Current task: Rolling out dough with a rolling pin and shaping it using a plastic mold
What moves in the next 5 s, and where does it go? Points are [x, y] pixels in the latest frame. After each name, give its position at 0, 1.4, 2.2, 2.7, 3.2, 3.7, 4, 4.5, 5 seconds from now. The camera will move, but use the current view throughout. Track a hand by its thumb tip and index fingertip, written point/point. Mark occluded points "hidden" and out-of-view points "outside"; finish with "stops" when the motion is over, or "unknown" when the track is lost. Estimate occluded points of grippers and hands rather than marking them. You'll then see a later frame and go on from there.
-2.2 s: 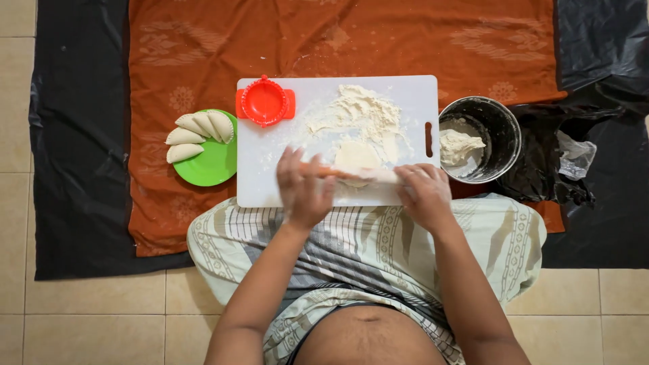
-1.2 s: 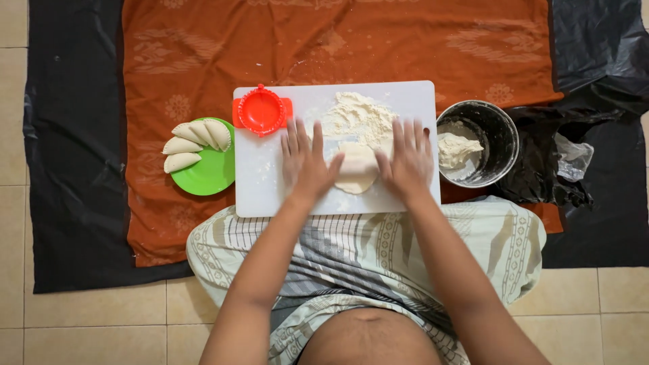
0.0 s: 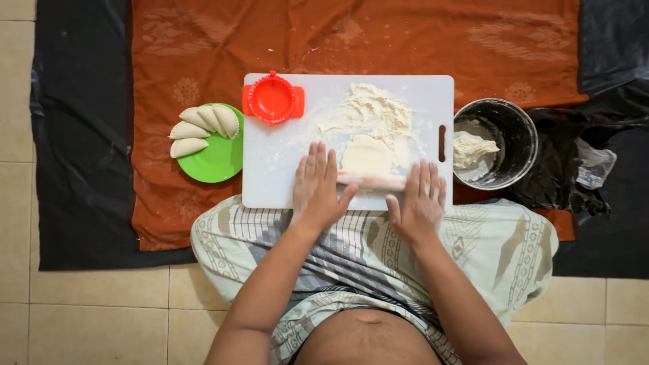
wooden rolling pin: [370, 181] [365, 154] [368, 168] [385, 152] [413, 156] [422, 149] [376, 175] [356, 165] [353, 176]
flat round piece of dough: [366, 161] [366, 161] [366, 161] [366, 161] [364, 160] [361, 181] [341, 171] stops
left hand: [358, 188]/[333, 153] [354, 137]/[328, 107] [360, 171]/[338, 135] [377, 200]/[367, 170] [365, 180]/[368, 169] [345, 173]/[338, 150] [310, 173]/[294, 158] [342, 139]/[320, 108] [341, 166]/[317, 135]
right hand: [385, 198]/[413, 166] [380, 141]/[404, 114] [380, 181]/[400, 154] [415, 174]/[422, 160] [429, 183]/[446, 170] [437, 181]/[454, 169] [408, 193]/[414, 177] [372, 148]/[384, 121] [373, 172]/[384, 146]

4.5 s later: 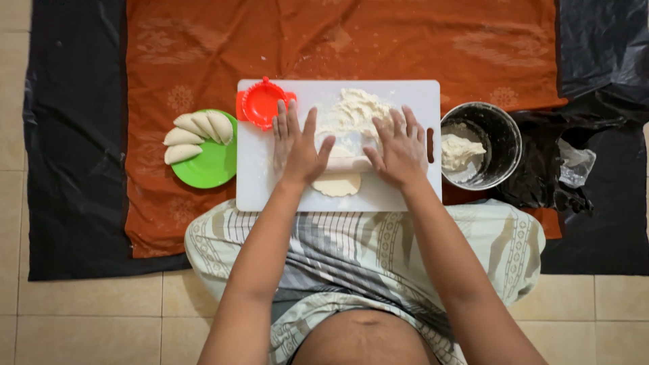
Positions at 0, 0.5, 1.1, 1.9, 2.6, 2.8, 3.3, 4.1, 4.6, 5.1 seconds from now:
wooden rolling pin: [349, 163] [346, 174] [343, 187] [342, 180] [343, 169] [344, 146] [350, 165] [347, 166] [345, 171] [340, 133]
left hand: [335, 137]/[313, 109] [334, 164]/[311, 135] [329, 190]/[305, 161] [330, 184]/[303, 153] [330, 165]/[305, 136] [333, 123]/[310, 92] [340, 164]/[312, 132] [335, 172]/[309, 140] [332, 185]/[308, 152] [325, 105]/[301, 78]
right hand: [365, 146]/[375, 120] [366, 171]/[376, 145] [359, 199]/[371, 168] [359, 192]/[373, 158] [359, 178]/[376, 145] [358, 124]/[379, 95] [370, 170]/[390, 143] [360, 176]/[385, 142] [361, 194]/[383, 158] [353, 105]/[380, 79]

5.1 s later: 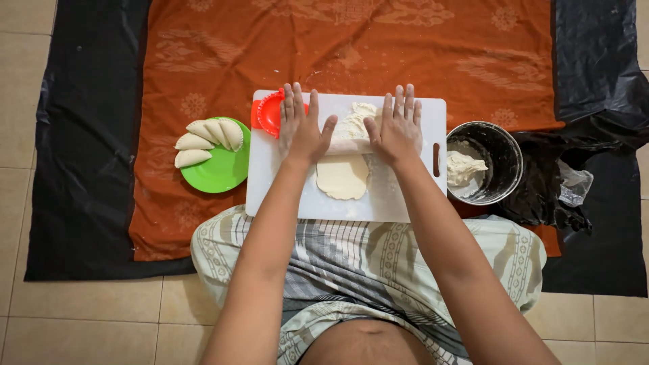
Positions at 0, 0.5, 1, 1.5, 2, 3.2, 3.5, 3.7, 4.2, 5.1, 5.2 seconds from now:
wooden rolling pin: [349, 146] [350, 181] [396, 145] [398, 147] [402, 146] [354, 184] [351, 165] [351, 154] [354, 169] [354, 174] [354, 161]
flat round piece of dough: [343, 172] [343, 172] [342, 172] [343, 173] [320, 152] [355, 176] stops
left hand: [337, 118]/[314, 92] [338, 202]/[316, 169] [351, 203]/[347, 175] [339, 170]/[324, 150] [334, 168]/[329, 165] [338, 174]/[317, 147] [334, 129]/[311, 107] [334, 109]/[312, 91] [347, 157]/[326, 128] [343, 159]/[321, 133] [343, 141]/[320, 115]
right hand: [362, 120]/[388, 97] [372, 199]/[383, 172] [419, 174]/[432, 160] [420, 174]/[434, 163] [421, 175]/[437, 164] [373, 185]/[385, 157] [370, 138]/[387, 114] [374, 117]/[388, 98] [371, 151]/[386, 126] [374, 168]/[389, 145] [375, 147]/[392, 127]

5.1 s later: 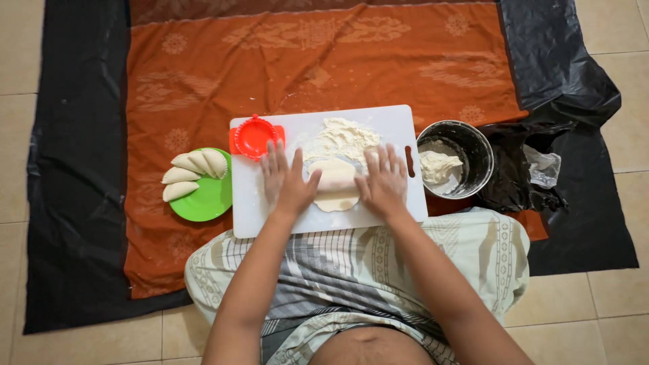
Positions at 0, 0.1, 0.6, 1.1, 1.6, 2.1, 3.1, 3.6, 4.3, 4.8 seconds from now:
wooden rolling pin: [336, 184] [334, 172] [338, 197] [338, 172] [342, 195] [338, 183] [339, 171] [340, 168] [342, 189] [341, 171]
left hand: [322, 171]/[299, 149] [320, 154]/[296, 133] [322, 203]/[303, 182] [319, 159]/[300, 142] [325, 210]/[308, 187] [321, 164]/[301, 147] [319, 159]/[299, 141] [323, 157]/[298, 136] [328, 197]/[303, 173] [324, 165]/[304, 144]
right hand: [354, 176]/[365, 152] [351, 156]/[365, 136] [359, 199]/[371, 176] [358, 162]/[370, 140] [363, 199]/[375, 175] [355, 166]/[369, 144] [357, 159]/[371, 138] [355, 157]/[371, 133] [358, 200]/[375, 173] [361, 158]/[372, 137]

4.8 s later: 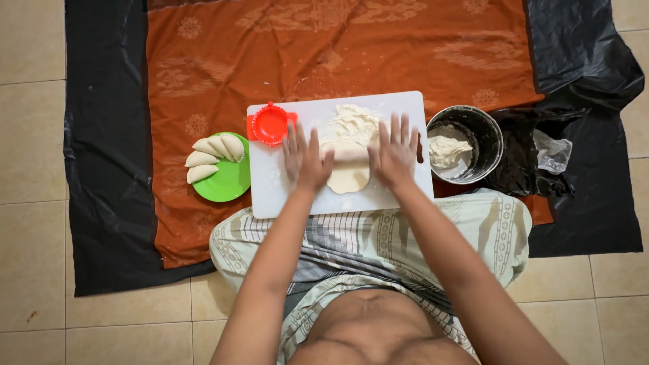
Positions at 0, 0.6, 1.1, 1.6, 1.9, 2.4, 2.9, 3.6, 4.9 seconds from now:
wooden rolling pin: [350, 155] [356, 166] [388, 155] [398, 152] [384, 154] [352, 174] [355, 188] [351, 168] [382, 152]
flat round piece of dough: [347, 168] [347, 168] [343, 170] [324, 160] [341, 173] stops
left hand: [333, 150]/[314, 129] [346, 199]/[341, 192] [345, 168]/[320, 145] [327, 164]/[323, 166] [366, 191]/[360, 179] [335, 154]/[315, 137] [340, 181]/[321, 162] [334, 147]/[316, 131] [339, 184]/[327, 157]
right hand: [369, 143]/[380, 122] [382, 179]/[385, 162] [409, 179]/[421, 167] [419, 177]/[431, 166] [411, 179]/[423, 167] [371, 161]/[374, 143] [374, 196]/[388, 168] [370, 152]/[387, 128] [408, 173]/[417, 161]

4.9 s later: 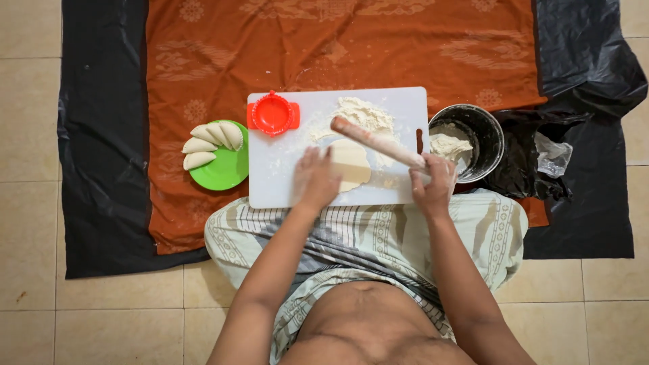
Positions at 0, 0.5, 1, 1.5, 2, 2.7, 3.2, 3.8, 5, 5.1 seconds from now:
wooden rolling pin: [385, 147] [388, 150] [387, 157] [360, 178] [357, 165] [354, 147] [360, 178] [388, 146] [412, 127] [407, 131]
flat round piece of dough: [345, 165] [351, 170] [339, 161] [351, 163] [351, 163] [351, 163] [351, 163] [347, 160] [358, 165] [347, 169]
left hand: [341, 177]/[330, 149] [340, 161]/[333, 159] [360, 179]/[353, 161] [344, 169]/[329, 150] [337, 138]/[320, 120] [330, 107]/[315, 94] [347, 193]/[341, 174] [366, 181]/[375, 167] [342, 160]/[339, 148] [331, 169]/[327, 152]
right hand: [411, 169]/[421, 157] [412, 172]/[425, 160] [409, 178]/[422, 163] [380, 186]/[386, 164] [378, 157]/[390, 134] [375, 117]/[392, 96] [383, 187]/[386, 169] [414, 165]/[424, 153] [437, 154]/[453, 143] [433, 155]/[446, 144]

